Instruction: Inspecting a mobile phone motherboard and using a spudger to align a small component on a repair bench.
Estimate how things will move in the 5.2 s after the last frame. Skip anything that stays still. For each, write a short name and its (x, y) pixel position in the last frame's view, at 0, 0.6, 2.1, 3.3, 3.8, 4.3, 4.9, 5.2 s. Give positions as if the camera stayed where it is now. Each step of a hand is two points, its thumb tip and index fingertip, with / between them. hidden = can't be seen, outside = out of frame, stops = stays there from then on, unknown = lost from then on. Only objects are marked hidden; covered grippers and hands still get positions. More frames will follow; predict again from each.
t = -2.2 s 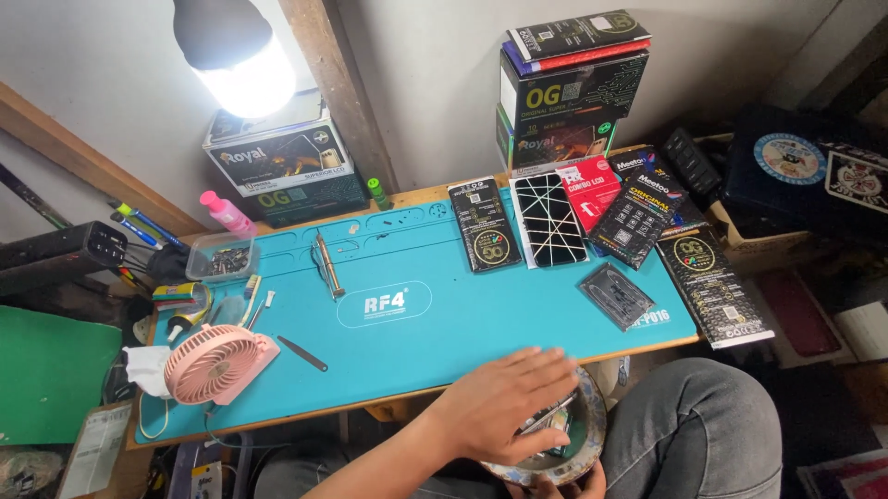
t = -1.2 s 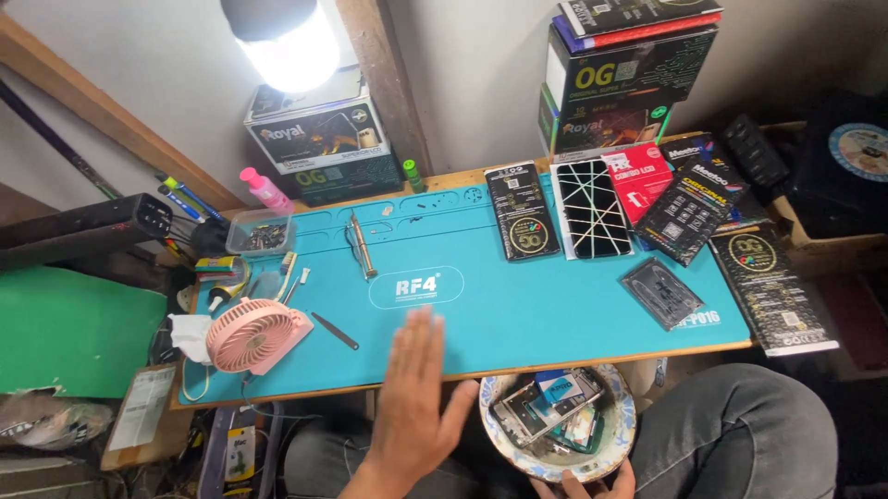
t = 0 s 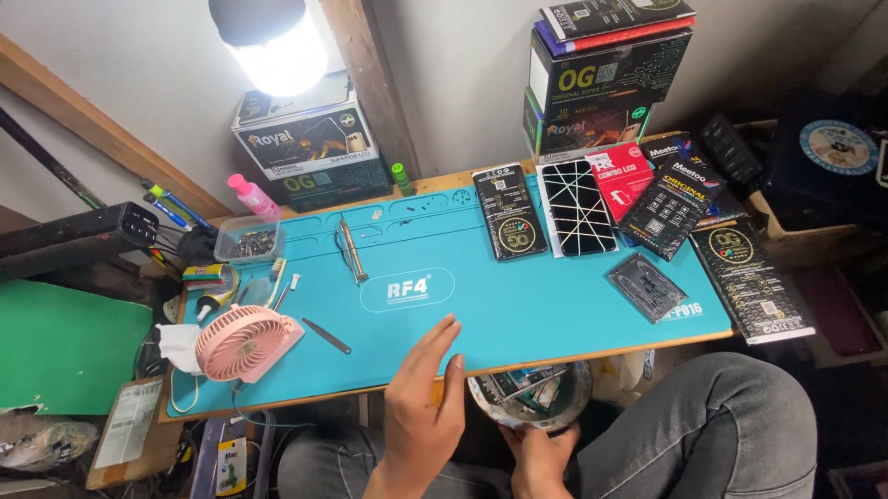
flat black phone battery: (645, 287) (645, 287) (481, 309) (456, 316) (466, 313) stops
thin flat metal spudger: (327, 335) (327, 335) (318, 332) (396, 318) (420, 330) (430, 326) (432, 333) hidden
left hand: (462, 363)/(459, 325) (464, 357)/(452, 305) (357, 331)/(353, 321) (391, 335)/(399, 337) (432, 319)/(436, 314) (437, 317)/(438, 303) (439, 322)/(444, 309) (435, 320)/(442, 316)
right hand: (523, 423)/(562, 404) (514, 377)/(484, 369) (495, 302)/(505, 288) (468, 340)/(474, 291) (476, 341)/(483, 299) stops

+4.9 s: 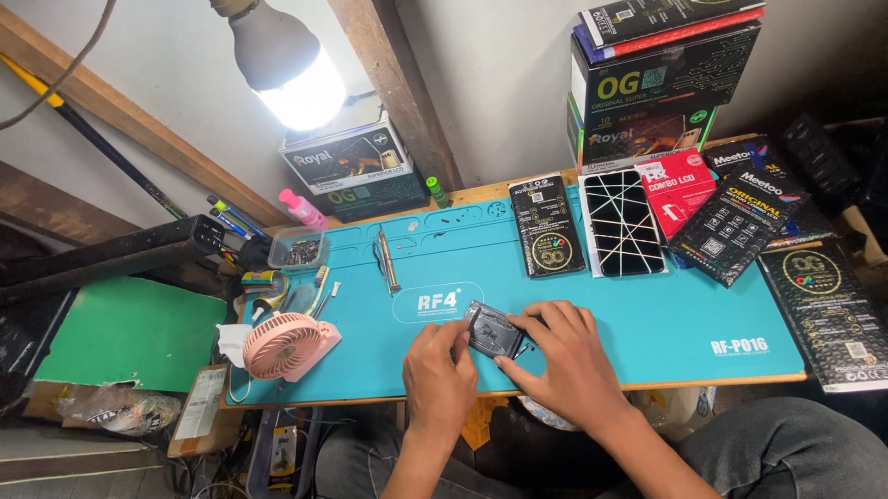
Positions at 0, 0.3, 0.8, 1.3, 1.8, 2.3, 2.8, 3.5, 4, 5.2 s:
left hand: (463, 339)/(469, 326) (458, 337)/(466, 333) (464, 342)/(473, 335) (463, 340)/(472, 332) (470, 344)/(481, 335) (476, 350)/(488, 344) (478, 351)/(492, 344) (485, 353)/(496, 351) (468, 341)/(478, 338) (465, 336)/(473, 334)

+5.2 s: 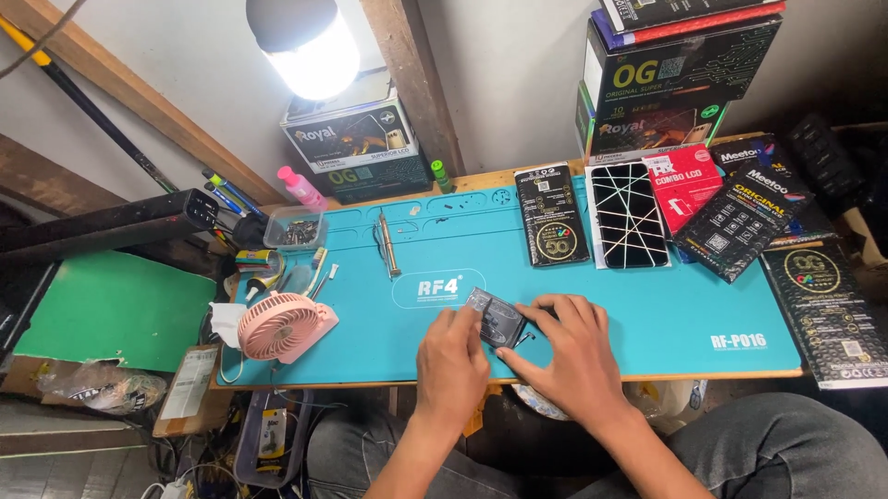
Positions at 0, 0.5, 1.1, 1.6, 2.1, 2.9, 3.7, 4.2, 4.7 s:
left hand: (467, 322)/(474, 321) (471, 354)/(481, 347) (469, 356)/(478, 349) (449, 345)/(455, 341) (462, 337)/(470, 335) (482, 340)/(491, 341) (476, 333)/(485, 329) (468, 326)/(478, 325) (464, 327)/(473, 327)

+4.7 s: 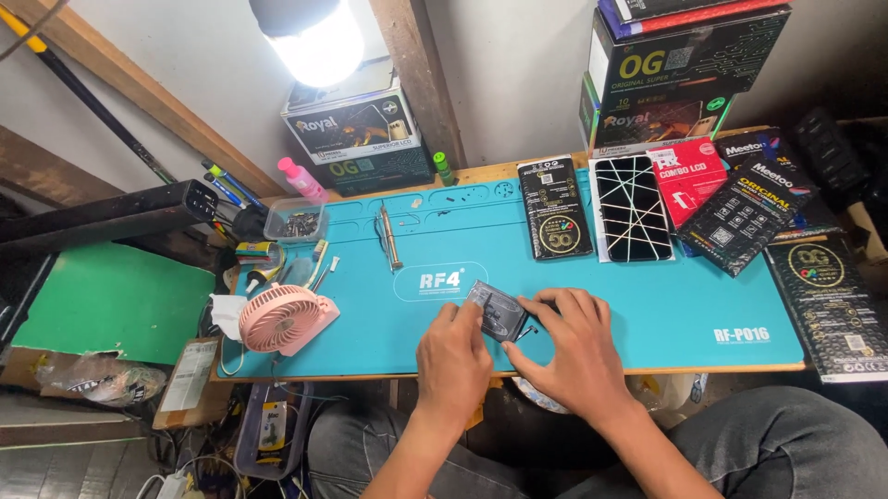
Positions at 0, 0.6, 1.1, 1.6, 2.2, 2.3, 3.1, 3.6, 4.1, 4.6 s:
flat black phone battery: (497, 310) (496, 312) (494, 312) (500, 298) (497, 299) (498, 299) (516, 321) (526, 310) stops
thin flat metal spudger: hidden (466, 304) (444, 297) (453, 299) (464, 297) (457, 292) (475, 329) (490, 291) (496, 302) hidden
left hand: (466, 319)/(475, 319) (460, 312)/(468, 312) (437, 308)/(443, 300) (443, 301)/(457, 295) (449, 297)/(465, 294) (445, 294)/(458, 290) (469, 333)/(485, 321) (482, 295)/(498, 291) (485, 299)/(502, 300) (487, 311)/(503, 315)
right hand: (507, 345)/(519, 300) (507, 346)/(520, 300) (500, 345)/(521, 296) (501, 340)/(494, 311) (495, 341)/(488, 313) (495, 342)/(488, 314) (509, 347)/(516, 302) (530, 341)/(528, 312) stops

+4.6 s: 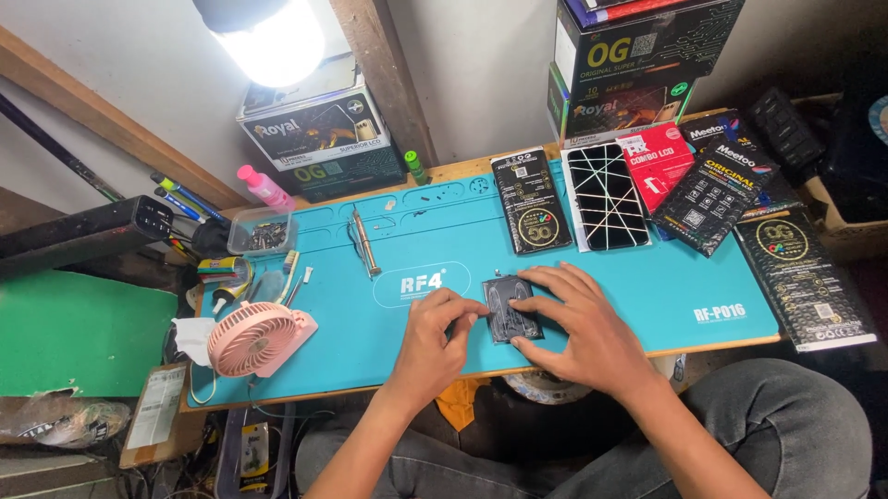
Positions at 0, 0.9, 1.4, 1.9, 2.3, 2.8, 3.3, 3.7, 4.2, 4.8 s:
left hand: (472, 311)/(489, 314) (473, 308)/(489, 309) (476, 307)/(492, 310) (474, 294)/(490, 295) (476, 301)/(494, 302) (471, 295)/(488, 295) (472, 296)/(489, 295) (473, 313)/(491, 315) (476, 324)/(493, 326) (481, 298)/(499, 302)
right hand: (517, 337)/(512, 309) (517, 337)/(511, 308) (516, 337)/(513, 309) (518, 335)/(513, 309) (517, 336)/(513, 310) (517, 336)/(514, 309) (517, 336)/(514, 306) (517, 339)/(514, 294) (518, 339)/(515, 292) (533, 339)/(528, 276)

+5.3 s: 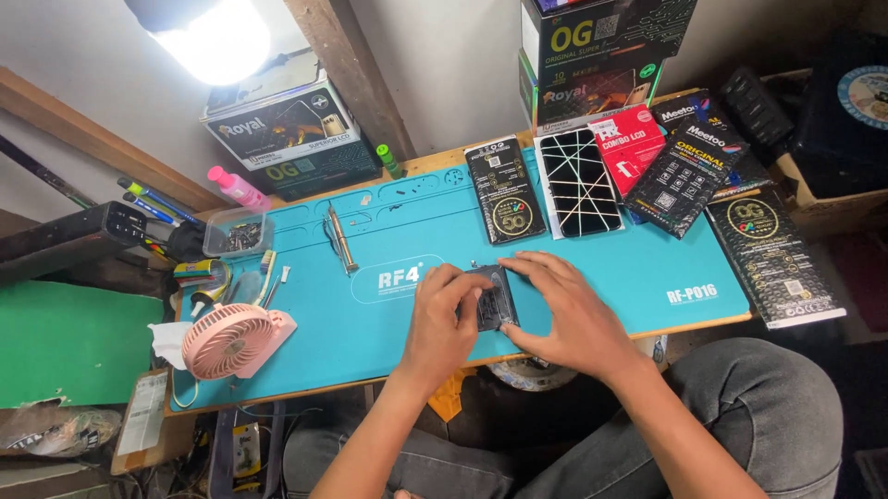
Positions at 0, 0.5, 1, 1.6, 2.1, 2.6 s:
flat black phone battery: (491, 298) (489, 299) (485, 301) (485, 300) (483, 302) (460, 315)
thin flat metal spudger: hidden hidden hidden (458, 282) (397, 301) (339, 381)
left hand: (476, 291)/(492, 295) (473, 311)/(490, 314) (464, 326)/(481, 325) (442, 291)/(459, 290) (387, 316)/(400, 304) (315, 399)/(322, 406)
right hand: (509, 328)/(501, 265) (519, 323)/(498, 268) (513, 313)/(493, 272) (513, 315)/(492, 275) (511, 316)/(494, 277) (486, 328)/(472, 290)

